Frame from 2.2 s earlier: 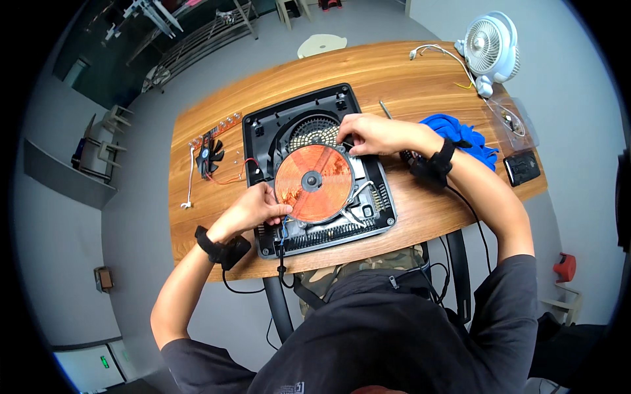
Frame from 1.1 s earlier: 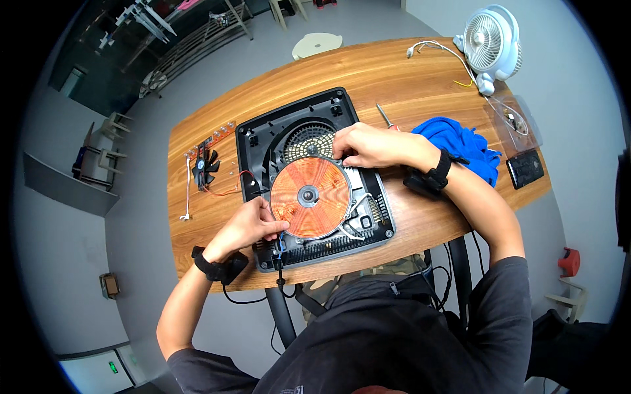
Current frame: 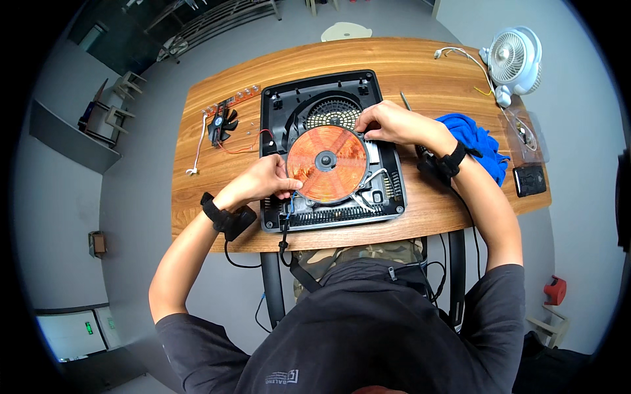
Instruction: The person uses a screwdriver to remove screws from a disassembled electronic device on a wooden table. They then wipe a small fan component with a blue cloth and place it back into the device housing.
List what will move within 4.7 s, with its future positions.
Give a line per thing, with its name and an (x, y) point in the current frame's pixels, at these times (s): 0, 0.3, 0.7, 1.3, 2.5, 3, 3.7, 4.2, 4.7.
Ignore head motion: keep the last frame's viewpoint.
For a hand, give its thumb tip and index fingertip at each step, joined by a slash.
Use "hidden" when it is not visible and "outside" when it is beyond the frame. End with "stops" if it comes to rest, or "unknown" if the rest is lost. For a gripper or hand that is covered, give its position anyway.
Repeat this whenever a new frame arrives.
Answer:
red-handled screwdriver: (407, 104) (407, 104) (407, 104) (418, 124) (416, 123) (414, 124) (414, 123) (414, 127) (406, 95)
left hand: (301, 184)/(287, 176) (301, 183)/(288, 176) (276, 165)/(276, 165) (216, 163)/(215, 161) (254, 141)/(245, 139) (252, 144)/(249, 146) (253, 145)/(251, 146) (227, 139)/(226, 136) (244, 138)/(244, 136)
right hand: (366, 137)/(361, 128) (367, 135)/(357, 128) (385, 120)/(374, 110) (411, 125)/(424, 113) (412, 124)/(423, 119) (411, 124)/(422, 120) (410, 125)/(421, 119) (411, 136)/(423, 122) (416, 105)/(414, 93)

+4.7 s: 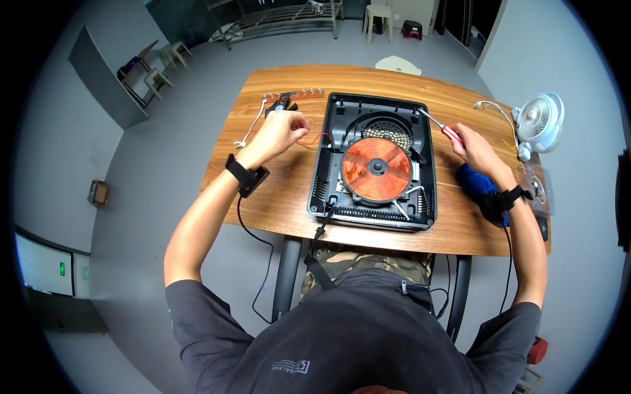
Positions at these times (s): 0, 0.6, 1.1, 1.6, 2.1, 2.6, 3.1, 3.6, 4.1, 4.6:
red-handled screwdriver: (449, 132) (391, 153) (390, 158) (392, 159) (395, 159) (401, 150) (411, 137) (444, 125) (441, 121) (434, 121)
small silver screw: hidden (343, 153) (344, 158) (344, 158) (346, 159) (355, 158) (366, 159) (413, 147) stops
left hand: (305, 130)/(304, 127) (338, 157)/(339, 151) (343, 161)/(343, 155) (344, 162)/(347, 156) (345, 160)/(352, 150) (353, 162)/(362, 152) (367, 164)/(372, 153) (373, 176)/(378, 143) (372, 185)/(380, 154) (373, 187)/(380, 154)
right hand: (454, 142)/(454, 133) (408, 161)/(396, 144) (405, 166)/(395, 151) (406, 168)/(398, 152) (407, 168)/(400, 152) (409, 157)/(408, 136) (415, 135)/(420, 116) (443, 120)/(454, 104) (434, 121)/(443, 102) (428, 124)/(434, 103)

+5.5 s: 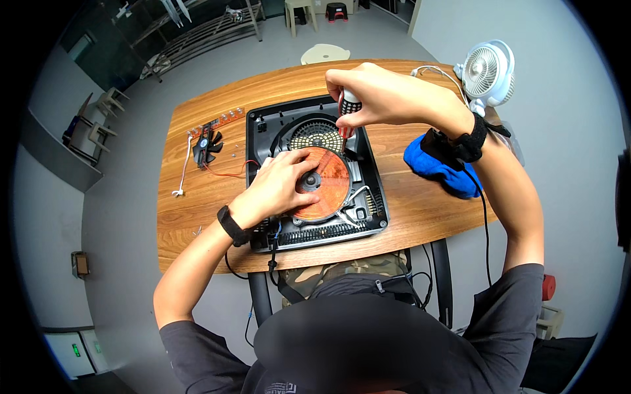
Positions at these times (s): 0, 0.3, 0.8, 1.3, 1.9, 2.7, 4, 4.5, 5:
right hand: (343, 122)/(341, 96) (343, 121)/(343, 96) (337, 110)/(339, 89) (322, 106)/(351, 95) (340, 113)/(343, 91) (326, 110)/(341, 95) (343, 122)/(338, 98) (352, 124)/(342, 103) (337, 124)/(333, 104)

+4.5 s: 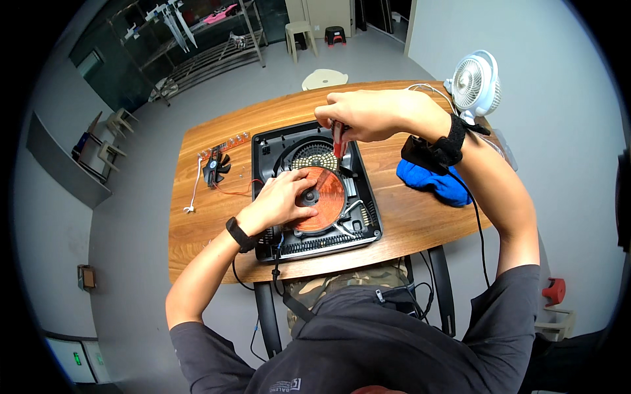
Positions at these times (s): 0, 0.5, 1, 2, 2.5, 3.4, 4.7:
red-handled screwdriver: (339, 142) (337, 149) (338, 150) (339, 156) (337, 159) (335, 149) (336, 150)
right hand: (342, 144)/(332, 126) (329, 144)/(325, 127) (332, 145)/(333, 128) (329, 151)/(338, 130) (325, 155)/(347, 138) (327, 147)/(346, 131) (329, 143)/(349, 129)

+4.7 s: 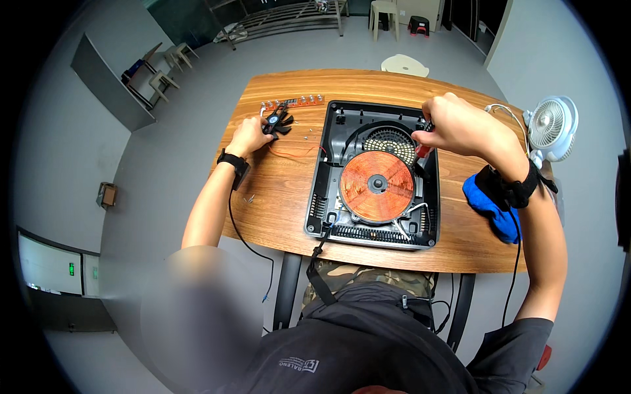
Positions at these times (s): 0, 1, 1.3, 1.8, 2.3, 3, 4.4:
red-handled screwdriver: (423, 146) (423, 146) (424, 147) (423, 145) (422, 146) (404, 161) (392, 167)
left hand: (269, 137)/(263, 123) (292, 123)/(294, 118) (293, 119)/(294, 116) (293, 119)/(292, 114) (304, 139)/(302, 137) (352, 188)/(349, 186) (354, 199)/(350, 195)
right hand: (418, 136)/(441, 129) (418, 137)/(439, 131) (421, 136)/(441, 128) (418, 137)/(441, 130) (415, 139)/(433, 126) (403, 150)/(417, 133) (390, 158)/(405, 142)

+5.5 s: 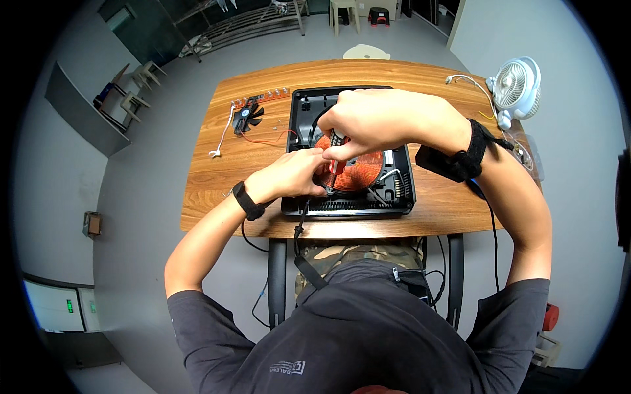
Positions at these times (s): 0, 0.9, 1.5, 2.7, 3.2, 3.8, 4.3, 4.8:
red-handled screwdriver: (336, 160) (326, 173) (325, 171) (328, 179) (329, 181) (328, 180) hidden hidden
left hand: (321, 193)/(328, 170) (321, 187)/(325, 172) (326, 179)/(327, 165) (321, 186)/(326, 169) stops
right hand: (331, 154)/(343, 136) (323, 168)/(338, 145) (325, 172)/(338, 148) (326, 156)/(338, 148) (314, 162)/(337, 153) (326, 167)/(328, 143) (327, 174)/(326, 151) (298, 174)/(312, 155)

